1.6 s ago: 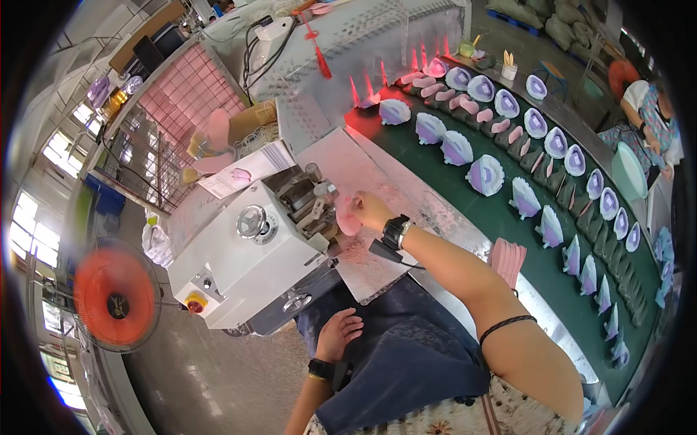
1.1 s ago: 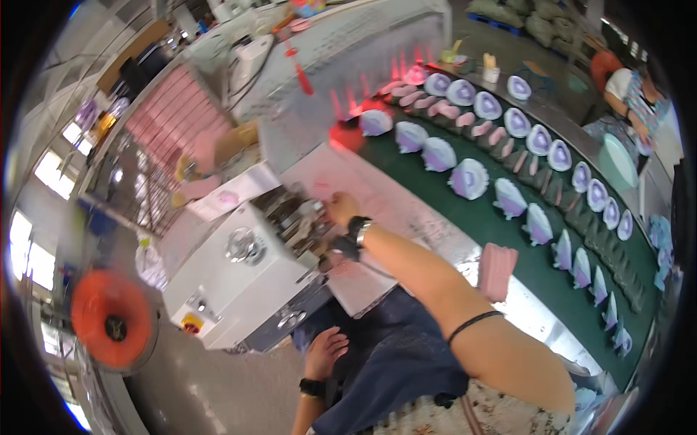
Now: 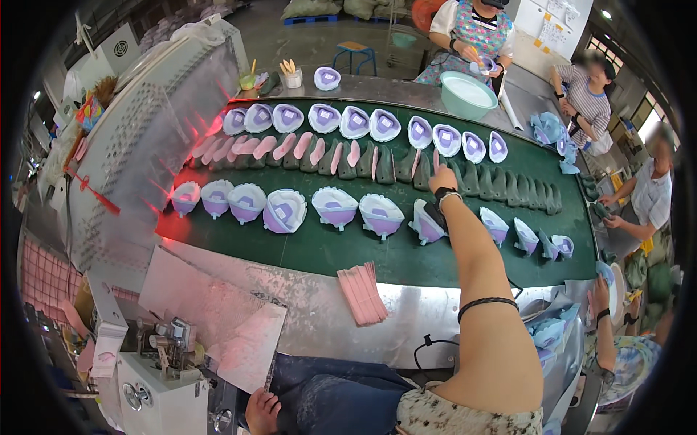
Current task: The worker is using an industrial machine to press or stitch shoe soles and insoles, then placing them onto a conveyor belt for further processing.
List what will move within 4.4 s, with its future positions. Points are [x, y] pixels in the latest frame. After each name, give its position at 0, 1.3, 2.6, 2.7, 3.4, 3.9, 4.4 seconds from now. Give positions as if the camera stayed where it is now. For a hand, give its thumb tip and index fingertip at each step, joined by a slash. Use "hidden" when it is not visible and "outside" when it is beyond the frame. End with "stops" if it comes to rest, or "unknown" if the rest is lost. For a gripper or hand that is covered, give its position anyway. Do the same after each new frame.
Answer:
stack of pink insoles: [362, 294] [310, 292] [267, 388] [266, 380] [280, 398] [287, 404] [289, 405]
left hand: [255, 400]/[262, 389] [259, 401]/[266, 393] [248, 397]/[245, 384] [255, 395]/[252, 386] [242, 406]/[245, 397] [258, 403]/[244, 390] [259, 403]/[252, 394]
right hand: [434, 176]/[438, 174] [329, 304]/[338, 265] [275, 381]/[270, 386] [274, 379]/[270, 378] [287, 382]/[288, 376] [299, 406]/[292, 396] [294, 391]/[289, 402]

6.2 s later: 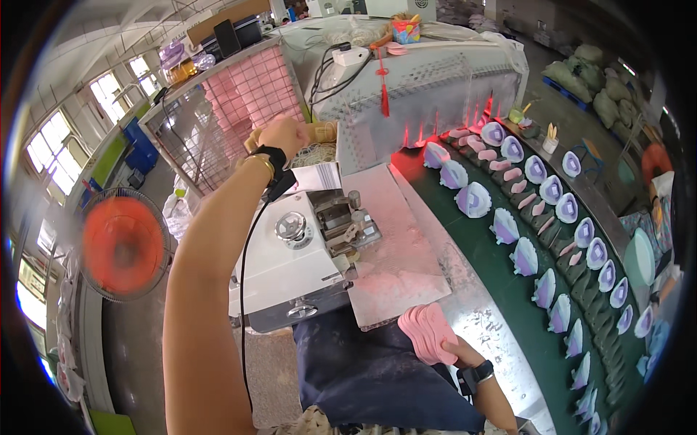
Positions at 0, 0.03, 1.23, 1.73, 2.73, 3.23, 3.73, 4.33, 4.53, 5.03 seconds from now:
stack of pink insoles: [428, 332] [428, 332] [372, 337] [364, 365] [368, 345] [354, 362] [337, 355] [362, 355] [365, 356] [371, 356]
small bunch of pink insoles: hidden hidden hidden [478, 313] [493, 328] stops
pink insole: hidden hidden hidden hidden [382, 339] [382, 250] [389, 208] [592, 288] [588, 284] [586, 275]
left hand: [299, 138]/[301, 140] [298, 139]/[299, 140] [374, 329]/[378, 325] [363, 354]/[376, 356] [368, 335]/[377, 332] [350, 355]/[363, 349] [329, 350]/[346, 347] [357, 344]/[369, 340] [360, 344]/[371, 340] [368, 346]/[377, 346]
right hand: [444, 343]/[432, 329] [444, 343]/[432, 329] [395, 340]/[387, 333] [479, 319]/[486, 314] [393, 335]/[396, 331] [387, 251]/[393, 243] [378, 223]/[380, 226] [581, 297]/[584, 297] [580, 296]/[583, 296] [506, 293]/[504, 292]

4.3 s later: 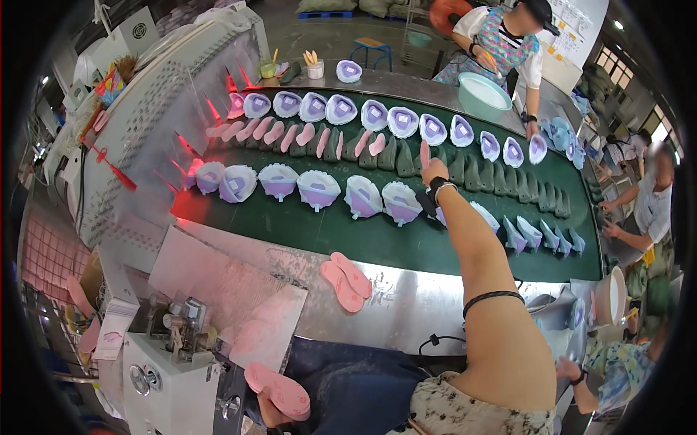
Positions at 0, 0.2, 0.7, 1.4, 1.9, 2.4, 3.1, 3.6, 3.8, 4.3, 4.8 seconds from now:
stack of pink insoles: [279, 391] [280, 392] [286, 386] [282, 410] [276, 418] [286, 402] [295, 388] [290, 410] [292, 417] [286, 422] [295, 405]
pink insole: [425, 154] [417, 154] [400, 151] stops
pink insole: hidden hidden hidden [213, 315] [199, 291] [364, 158] [383, 160] stops
pink insole: hidden hidden hidden hidden hidden hidden hidden [237, 320] [215, 306] [203, 276] [430, 160]
left hand: [264, 390]/[271, 376] [265, 389]/[271, 376] [274, 383]/[282, 374] [269, 411]/[273, 393] [265, 420]/[270, 406] [271, 400]/[277, 388] [285, 384]/[292, 376] [280, 411]/[285, 393] [285, 420]/[288, 400] [276, 424]/[281, 413] [282, 404]/[287, 391]
right hand: [421, 170]/[425, 166] [420, 169]/[422, 166] [327, 245]/[326, 243] [223, 308]/[222, 302] [206, 301]/[209, 299] [357, 175]/[363, 166] [296, 335]/[295, 327] [237, 317]/[232, 305] [224, 304]/[220, 289] [206, 280]/[211, 278] [421, 170]/[426, 165]

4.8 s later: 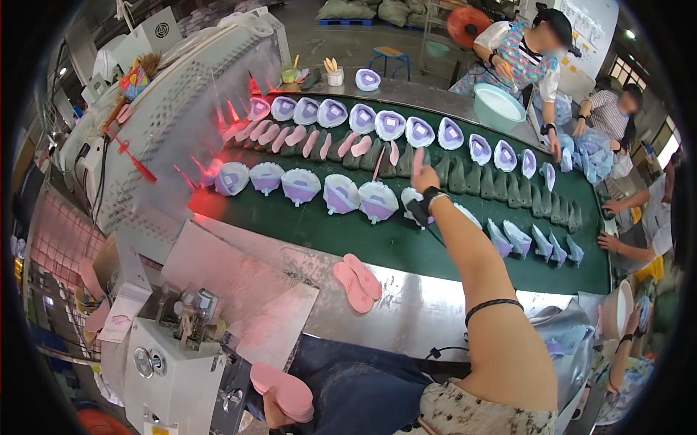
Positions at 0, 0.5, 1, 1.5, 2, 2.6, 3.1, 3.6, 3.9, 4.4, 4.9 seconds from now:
stack of pink insoles: [283, 391] [292, 387] [288, 404] [290, 412] [291, 407] [304, 390] [295, 391] [298, 414] [295, 417] [300, 406] [310, 396]
pink insole: [418, 163] [402, 156] stops
pink insole: hidden hidden [244, 323] [218, 299] [276, 218] [430, 154] [417, 156] stops
pink insole: hidden hidden hidden hidden hidden hidden [277, 369] [220, 312] [220, 312] [343, 194] [440, 161]
left hand: [271, 390]/[276, 378] [282, 384]/[290, 373] [280, 400]/[287, 387] [282, 413]/[286, 399] [279, 407]/[287, 398] [293, 387]/[299, 375] [281, 382]/[290, 374] [290, 415]/[294, 399] [286, 418]/[290, 405] [289, 402]/[298, 393] [296, 393]/[304, 382]
right hand: [409, 173]/[415, 168] [322, 246]/[318, 244] [246, 316]/[252, 314] [221, 286]/[223, 274] [279, 227]/[279, 229] [410, 169]/[411, 165] [299, 366]/[297, 362] [232, 303]/[228, 287] [220, 291]/[228, 286] [345, 205]/[347, 201] [422, 178]/[425, 169]

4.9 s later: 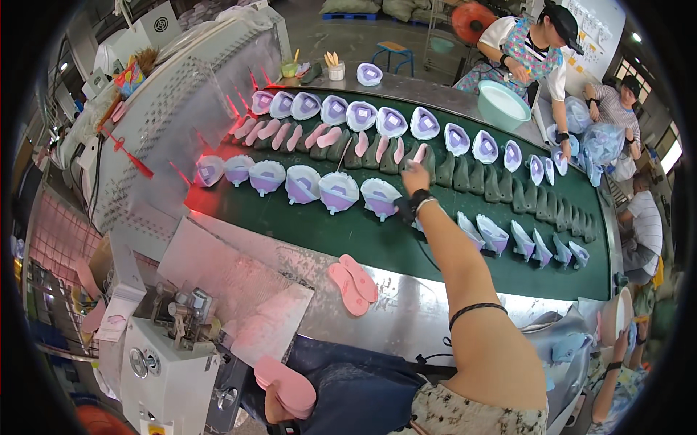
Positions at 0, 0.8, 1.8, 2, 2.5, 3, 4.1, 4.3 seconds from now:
stack of pink insoles: [286, 386] [283, 406] [288, 397] [290, 392] [297, 386] [290, 410] [297, 401] [301, 395]
pink insole: hidden [215, 316] [402, 175] [442, 165] [419, 156] stops
pink insole: hidden hidden hidden hidden hidden [229, 324] [388, 176] [453, 168]
left hand: [273, 383]/[281, 373] [274, 407]/[280, 391] [274, 392]/[287, 382] [278, 387]/[289, 376] [288, 381]/[296, 372] [280, 408]/[290, 393] [284, 397]/[293, 387] [291, 393]/[301, 382]
right hand: [401, 173]/[404, 164] [218, 303]/[226, 303] [393, 192]/[395, 189] [441, 179]/[442, 177] [302, 318]/[300, 312] [241, 321]/[235, 308] [381, 183]/[384, 180] [445, 183]/[448, 177]

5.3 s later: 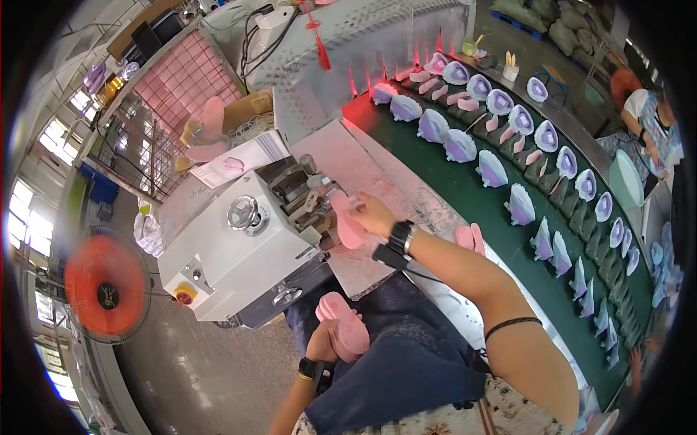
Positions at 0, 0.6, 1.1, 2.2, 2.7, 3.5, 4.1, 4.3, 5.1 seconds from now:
stack of pink insoles: [343, 326] [338, 334] [357, 320] [348, 322] [343, 340] [362, 327] [370, 326] [381, 324] [348, 346]
pink insole: [346, 219] [339, 190] [544, 180] [561, 182] stops
pink insole: hidden hidden hidden [370, 252] [349, 189] [548, 200] [569, 196] stops
pink insole: hidden hidden hidden hidden hidden hidden hidden [383, 300] [353, 195]
left hand: [339, 323]/[349, 310] [331, 333]/[338, 320] [351, 313]/[361, 306] [340, 313]/[353, 304] [336, 340]/[346, 323] [356, 320]/[367, 310] [367, 320]/[375, 309] [377, 320]/[379, 311] [345, 344]/[355, 329]
right hand: [348, 212]/[352, 203] [336, 180]/[345, 184] [529, 188]/[533, 185] [379, 257]/[378, 251] [362, 192]/[364, 180] [537, 206]/[540, 202] [507, 204]/[507, 197] [411, 303]/[415, 297] [359, 193]/[369, 181]

